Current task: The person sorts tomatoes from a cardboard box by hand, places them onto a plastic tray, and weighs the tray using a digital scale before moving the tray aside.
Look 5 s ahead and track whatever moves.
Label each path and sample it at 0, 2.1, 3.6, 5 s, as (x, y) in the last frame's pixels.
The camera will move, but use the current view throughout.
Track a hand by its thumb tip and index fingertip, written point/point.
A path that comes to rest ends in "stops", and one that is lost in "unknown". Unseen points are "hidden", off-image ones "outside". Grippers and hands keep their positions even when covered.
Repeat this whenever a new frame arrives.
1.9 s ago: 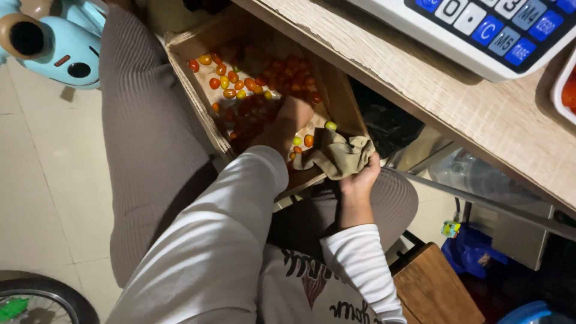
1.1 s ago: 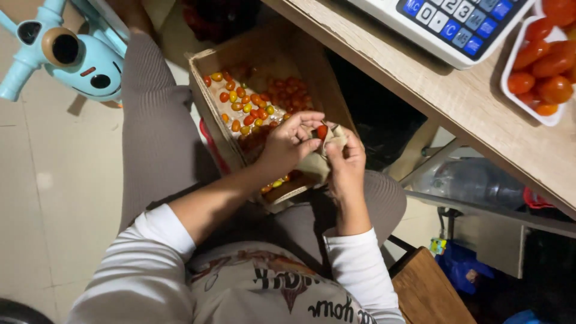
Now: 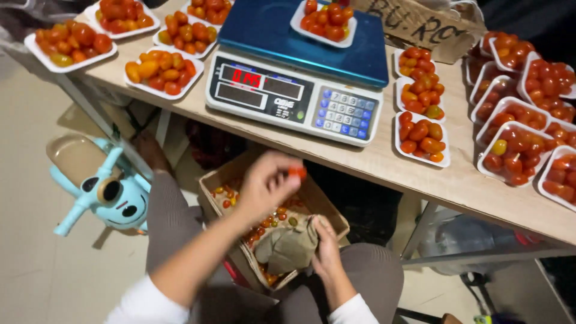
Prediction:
beige wiping cloth: (288, 246) (293, 246) (290, 239) (297, 225)
left hand: (299, 178)/(300, 164) (347, 161)/(311, 150) (284, 200)/(282, 197) (282, 212)/(287, 215)
right hand: (315, 219)/(312, 219) (308, 222)/(301, 220) (303, 222)/(301, 227) (288, 224)/(296, 220)

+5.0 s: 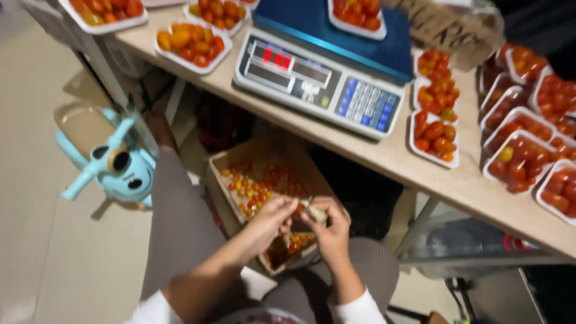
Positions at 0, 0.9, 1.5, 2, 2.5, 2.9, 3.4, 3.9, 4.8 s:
beige wiping cloth: (311, 214) (320, 217) (318, 225) (303, 231) (290, 241) (285, 236) (285, 235) (309, 234) (309, 227)
red cherry tomato: (299, 208) (309, 210) (312, 208) (302, 208) (357, 12) hidden hidden hidden hidden
left hand: (296, 201)/(299, 205) (315, 216)/(313, 202) (315, 209)/(315, 195) (302, 209)/(304, 200) (355, 17)/(365, 8) (355, 10)/outside (346, 14)/outside unknown
right hand: (302, 213)/(310, 210) (325, 199)/(326, 198) (327, 206)/(328, 207) (314, 205)/(311, 202) (306, 217)/(302, 212) (306, 216)/(304, 211) (306, 216)/(304, 210) (337, 216)/(334, 212) (328, 214)/(326, 212)

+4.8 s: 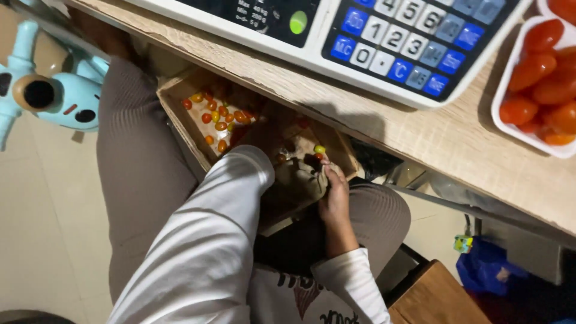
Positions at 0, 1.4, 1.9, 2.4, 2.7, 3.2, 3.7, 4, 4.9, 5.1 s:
beige wiping cloth: (301, 182) (273, 207) (276, 221) (292, 237) (278, 240) (280, 237) (276, 246) (276, 247) (272, 189) (277, 177)
red cherry tomato: hidden hidden (272, 200) (273, 240) (263, 244) (259, 213) (269, 198) (272, 205) outside hidden
left hand: (294, 129)/(293, 131) (274, 187)/(281, 180) (264, 213)/(276, 187) (265, 261)/(266, 239) (246, 253)/(260, 243) (240, 224)/(263, 191) (253, 200)/(265, 194) (258, 207)/(263, 197) outside unknown
right hand: (328, 166)/(325, 163) (283, 188)/(284, 174) (312, 196)/(311, 187) (311, 211)/(310, 198) (294, 225)/(301, 199) (306, 218)/(309, 203) (271, 235)/(281, 207) (273, 224)/(272, 218) (286, 163)/(283, 161) (285, 159)/(287, 155)

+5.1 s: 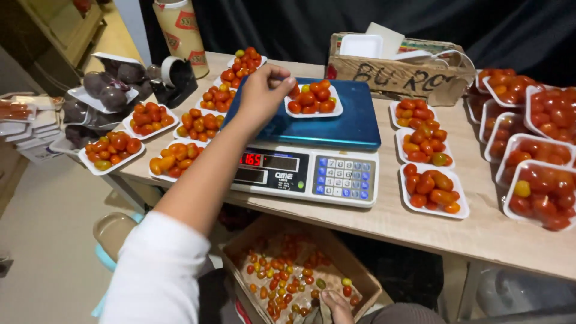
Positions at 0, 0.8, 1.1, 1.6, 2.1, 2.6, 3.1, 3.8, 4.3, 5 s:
beige wiping cloth: (320, 313) outside (333, 312) (351, 306) (355, 309) (347, 296) (327, 287) (322, 297) (317, 307) (326, 310)
small yellow-orange cherry tomato: hidden hidden hidden hidden hidden (314, 249) (319, 273) (313, 280) (311, 284) (310, 290)
left hand: (293, 82)/(289, 78) (283, 92)/(282, 87) (270, 207)/(273, 203) (295, 282)/(296, 276) (314, 260)/(309, 262) (317, 255)/(315, 242) (319, 281)/(321, 272) (306, 280)/(311, 275) (307, 284)/(312, 285) (306, 283)/(313, 277)
right hand: (322, 292)/(323, 291) (320, 291)/(320, 292) (362, 280)/(359, 278) (371, 284)/(371, 283) (376, 284)/(375, 282) (366, 274)/(362, 270) (321, 276)/(319, 266) (314, 286)/(316, 276) (303, 301)/(303, 280) (310, 292)/(315, 285)

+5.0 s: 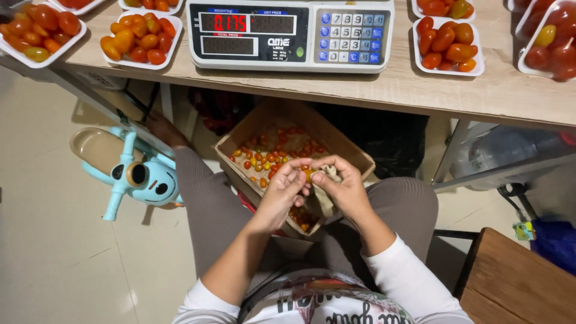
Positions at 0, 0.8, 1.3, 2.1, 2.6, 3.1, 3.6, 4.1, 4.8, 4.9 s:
beige wiping cloth: (325, 189) (324, 188) (320, 202) (314, 195) (313, 200) (310, 201) (307, 196) (302, 202) stops
left hand: (304, 169)/(310, 164) (312, 182)/(310, 168) (314, 186)/(309, 173) outside outside outside (263, 176)/(263, 165) (288, 178)/(285, 174) (316, 153)/(317, 164) (315, 149)/(315, 154)
right hand: (309, 176)/(313, 169) (313, 172)/(313, 169) (321, 168)/(320, 170) (316, 174)/(315, 176) (314, 178)/(315, 178) (318, 176)/(317, 175) (307, 182)/(314, 167) (304, 203)/(305, 195) (303, 184)/(307, 191) (301, 194)/(306, 193)

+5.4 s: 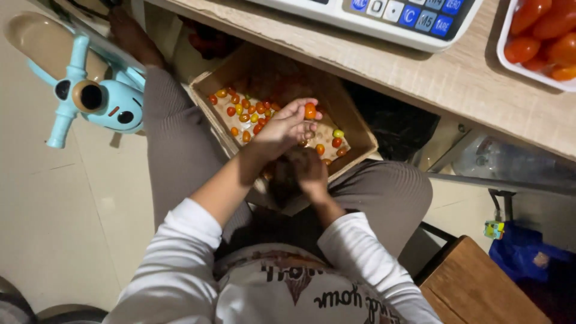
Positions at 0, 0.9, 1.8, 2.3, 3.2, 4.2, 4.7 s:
beige wiping cloth: (284, 178) (295, 193) (307, 202) (305, 199) (302, 209) (295, 180) (297, 175)
orange-red oval cherry tomato: (310, 112) hidden (305, 173) (296, 178) (301, 185) outside outside
left hand: (305, 106)/(314, 102) (309, 159)/(309, 158) (295, 163)/(313, 156) (294, 168)/(305, 161) (308, 197)/(310, 166) unknown
right hand: (297, 155)/(301, 150) (306, 164)/(309, 155) (322, 168)/(324, 162) (294, 183)/(305, 168) (327, 163)/(326, 163) (302, 159)/(303, 161) (301, 154)/(303, 158)

